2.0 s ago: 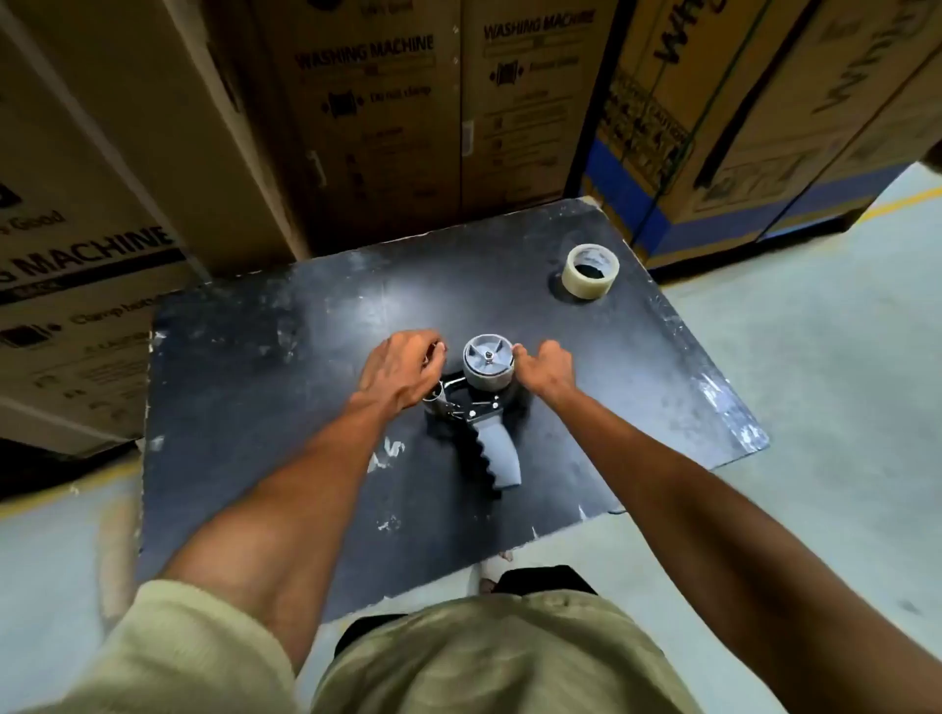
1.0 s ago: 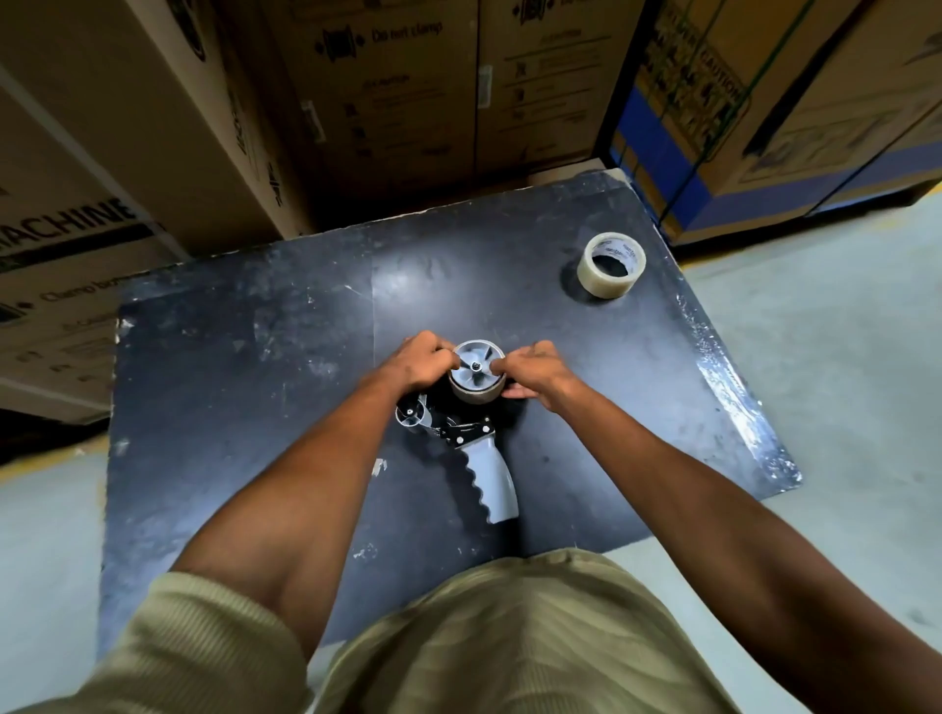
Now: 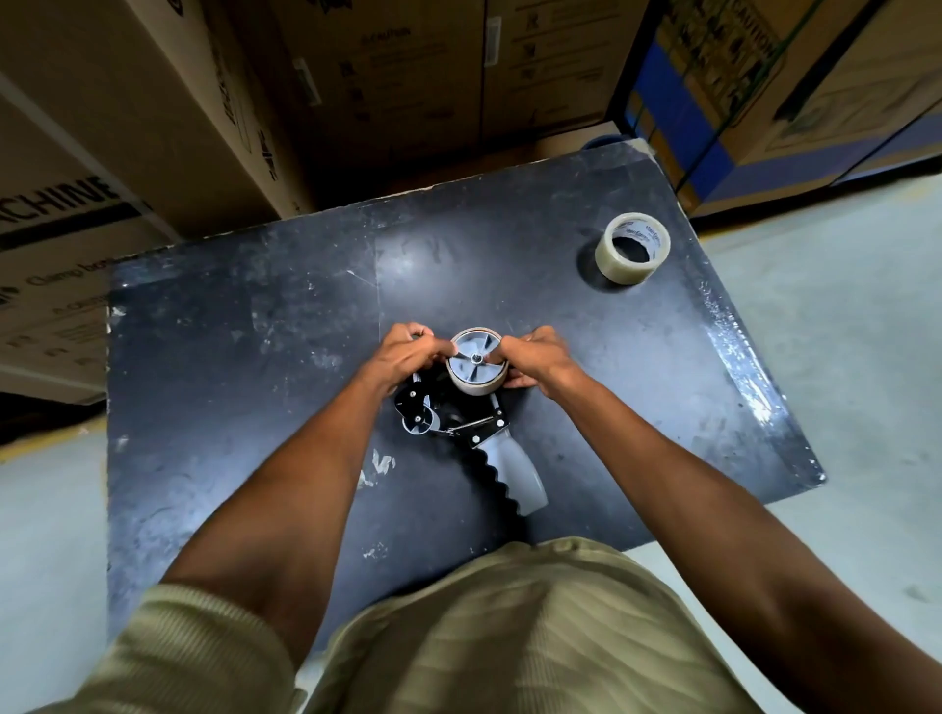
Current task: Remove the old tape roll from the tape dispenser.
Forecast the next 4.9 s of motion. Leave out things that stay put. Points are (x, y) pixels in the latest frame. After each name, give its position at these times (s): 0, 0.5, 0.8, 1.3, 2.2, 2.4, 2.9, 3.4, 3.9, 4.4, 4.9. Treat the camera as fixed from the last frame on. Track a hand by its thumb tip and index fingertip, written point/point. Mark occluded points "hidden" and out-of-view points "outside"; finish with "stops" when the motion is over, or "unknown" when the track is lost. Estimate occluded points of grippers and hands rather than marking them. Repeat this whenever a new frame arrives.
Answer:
old tape roll with red core: (477, 362) (477, 361) (477, 360) (478, 356) (477, 358) (478, 359) (475, 358) (476, 358) (475, 358) (477, 326) (516, 331)
left hand: (458, 354)/(438, 344) (458, 349)/(433, 347) (460, 352)/(434, 349) (462, 357)/(446, 354) (459, 355)/(438, 369) (459, 365)/(466, 357) (469, 412)/(463, 367) (475, 394)/(458, 358) (469, 387)/(455, 370) (484, 388)/(450, 378) (474, 397)/(453, 350)
right hand: (482, 361)/(495, 357) (488, 358)/(504, 358) (491, 358)/(503, 362) (486, 355)/(501, 360) (494, 353)/(508, 358) (488, 371)/(485, 337) (468, 398)/(477, 335) (466, 397)/(477, 335) (464, 391)/(484, 333) (460, 360)/(481, 302) (495, 362)/(523, 309)

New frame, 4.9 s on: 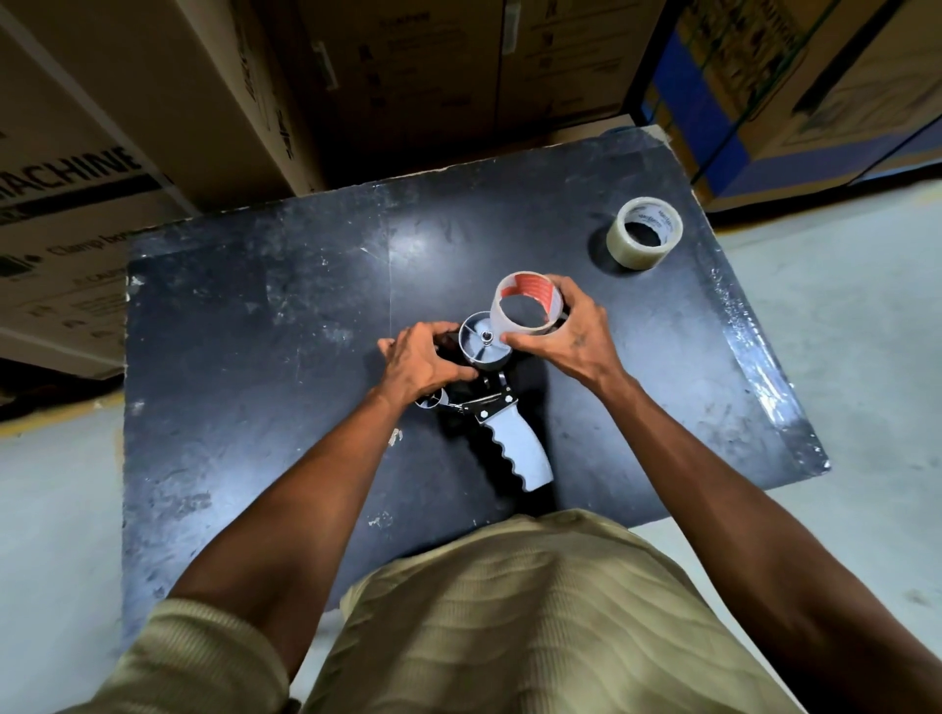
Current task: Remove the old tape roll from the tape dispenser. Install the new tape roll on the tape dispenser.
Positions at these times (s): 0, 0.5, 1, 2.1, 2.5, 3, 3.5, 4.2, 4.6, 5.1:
tape dispenser with gray handle: (481, 396) (481, 397) (479, 398) (479, 398) (480, 395) (471, 383) (480, 357) (475, 344) stops
old tape roll with red core: (525, 306) (610, 325) (687, 340) (697, 340) stops
left hand: (482, 373)/(462, 327) (452, 356)/(427, 326) (399, 373)/(408, 370) (436, 423)/(439, 425) (432, 422)/(439, 421) (434, 383)/(446, 402) (438, 351)/(450, 366) (433, 335)/(443, 360) (432, 337)/(440, 358) (426, 343)/(434, 368)
right hand: (503, 336)/(534, 286) (584, 344)/(626, 318) (656, 352)/(706, 335) (513, 431)/(555, 384) (485, 453)/(500, 438) (476, 440)/(483, 434) (477, 415)/(482, 406) (468, 405)/(473, 394) (467, 404)/(473, 393) (459, 401)/(465, 392)

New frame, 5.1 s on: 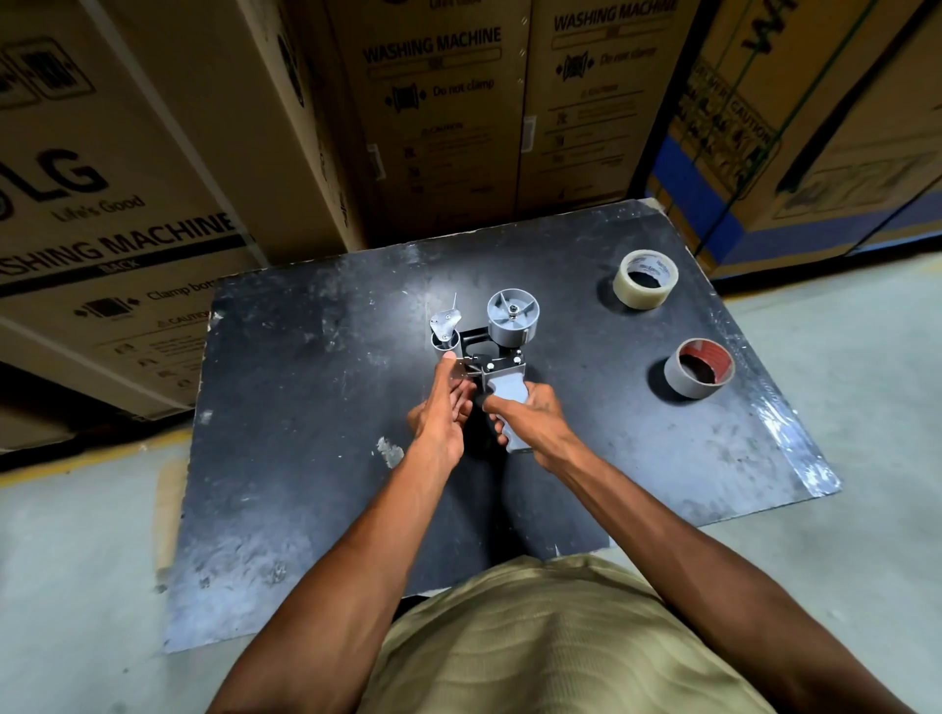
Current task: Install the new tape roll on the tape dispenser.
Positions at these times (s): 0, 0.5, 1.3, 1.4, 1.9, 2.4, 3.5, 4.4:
new clear tape roll: (645, 280) (645, 280) (645, 280) (645, 280) (645, 280) (645, 274) (550, 299) (527, 318)
left hand: (458, 354)/(464, 379) (468, 362)/(477, 381) (403, 378)/(420, 375) (403, 378)/(420, 375) (420, 337)/(432, 331) (421, 327)/(434, 319) (499, 296)/(488, 283) (486, 324)/(491, 323)
right hand: (485, 407)/(490, 400) (487, 395)/(490, 392) (493, 412)/(500, 412) (491, 410)/(502, 412) (582, 320)/(586, 358) (634, 295)/(637, 288) (543, 315)/(559, 311) (530, 339)/(535, 327)

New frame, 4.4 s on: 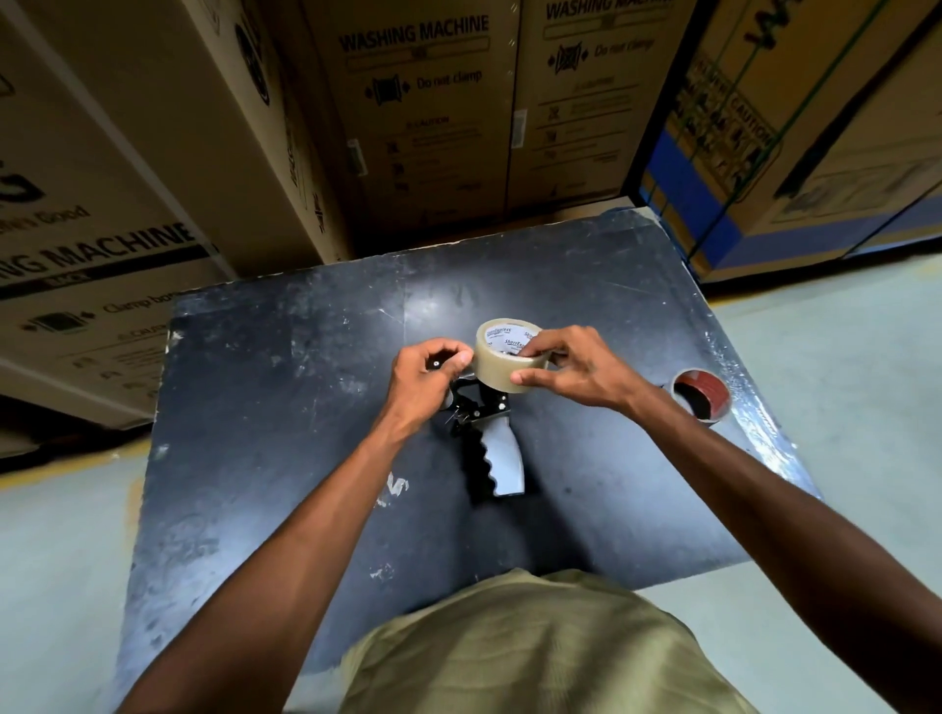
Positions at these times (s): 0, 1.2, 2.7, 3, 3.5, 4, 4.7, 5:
new clear tape roll: (509, 353) (497, 337) (500, 341) (499, 345) (499, 351) (511, 356) (500, 355) (501, 355)
left hand: (465, 359)/(471, 357) (459, 335)/(460, 330) (473, 324)/(475, 310) (474, 334)/(480, 319) (482, 343)/(484, 323) (494, 334)/(491, 328) (476, 342)/(478, 333) (477, 342)/(478, 332)
right hand: (512, 379)/(518, 362) (504, 372)/(504, 347) (501, 376)/(510, 324) (501, 382)/(512, 336) (500, 388)/(508, 331) (508, 395)/(529, 338) (492, 390)/(517, 331) (491, 389)/(518, 332)

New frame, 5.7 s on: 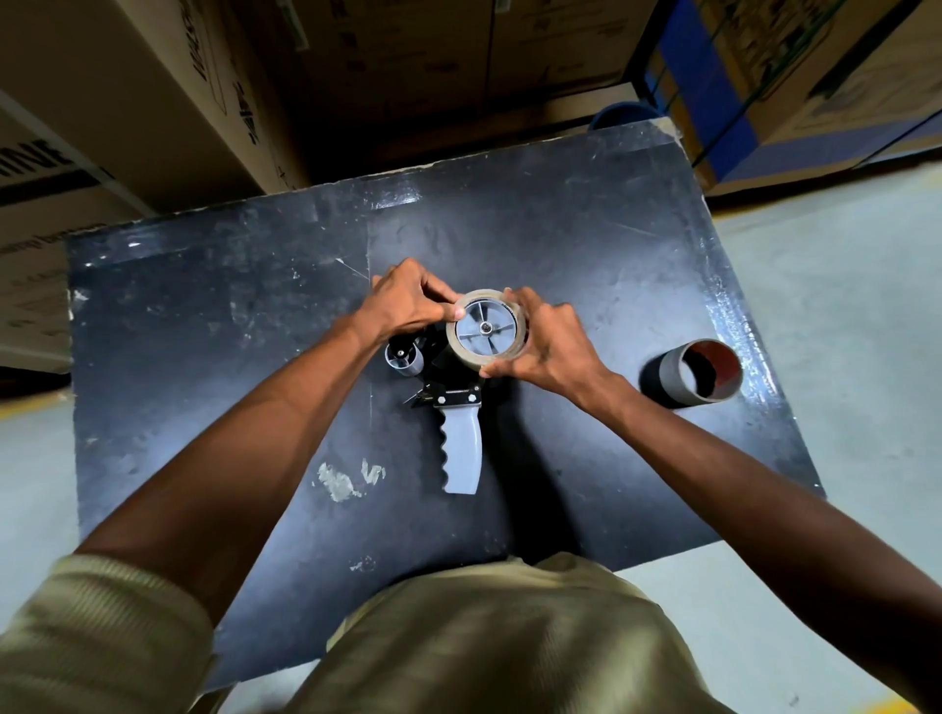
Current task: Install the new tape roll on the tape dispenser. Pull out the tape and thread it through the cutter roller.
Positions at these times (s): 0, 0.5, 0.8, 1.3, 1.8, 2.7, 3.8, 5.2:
new clear tape roll: (486, 328) (486, 329) (485, 329) (486, 329) (485, 330) (485, 330) (474, 337) (454, 337)
left hand: (468, 312)/(464, 296) (465, 308)/(460, 294) (465, 308)/(461, 294) (465, 310)/(461, 297) (465, 311)/(463, 294) (460, 366)/(439, 341) (427, 380)/(423, 378) (394, 405)/(391, 406)
right hand: (479, 374)/(507, 301) (479, 377)/(508, 302) (477, 376)/(507, 301) (479, 377)/(510, 298) (482, 377)/(504, 304) (479, 436)/(514, 377) (437, 425)/(442, 429) (435, 420)/(437, 425)

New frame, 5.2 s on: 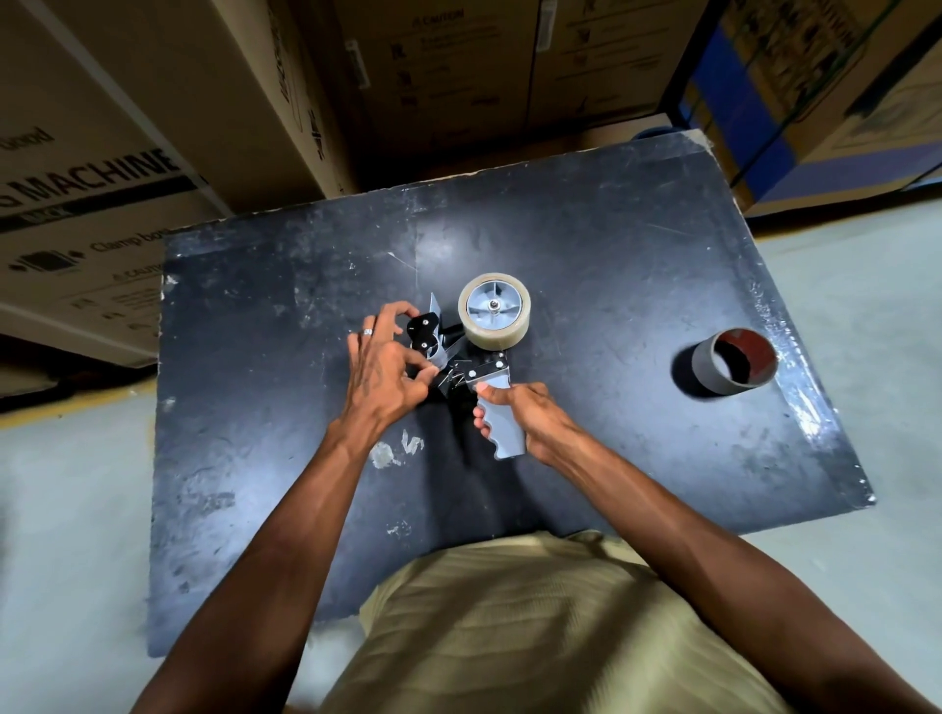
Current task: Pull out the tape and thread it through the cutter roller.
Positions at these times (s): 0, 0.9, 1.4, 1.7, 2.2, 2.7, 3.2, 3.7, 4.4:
tape dispenser with gray handle: (481, 364) (481, 359) (482, 358) (479, 355) (472, 360) (470, 363) (471, 363) (465, 368) (479, 385)
new clear tape roll: (495, 311) (490, 307) (489, 307) (479, 307) (479, 307) (479, 307) (479, 307) (479, 307) (478, 345)
left hand: (436, 378)/(433, 378) (426, 387)/(423, 386) (418, 383)/(415, 380) (414, 382)/(411, 378) (415, 387)/(412, 381) (414, 389)/(409, 384) (413, 388)/(409, 383) (409, 392)/(406, 389) (414, 416)/(415, 401)
right hand: (473, 392)/(474, 398) (480, 387)/(481, 393) (482, 387)/(483, 391) (481, 387)/(513, 372) (446, 390)/(450, 367) (435, 391)/(451, 367) (432, 384)/(454, 367) (444, 387)/(460, 350) (478, 414)/(479, 418)

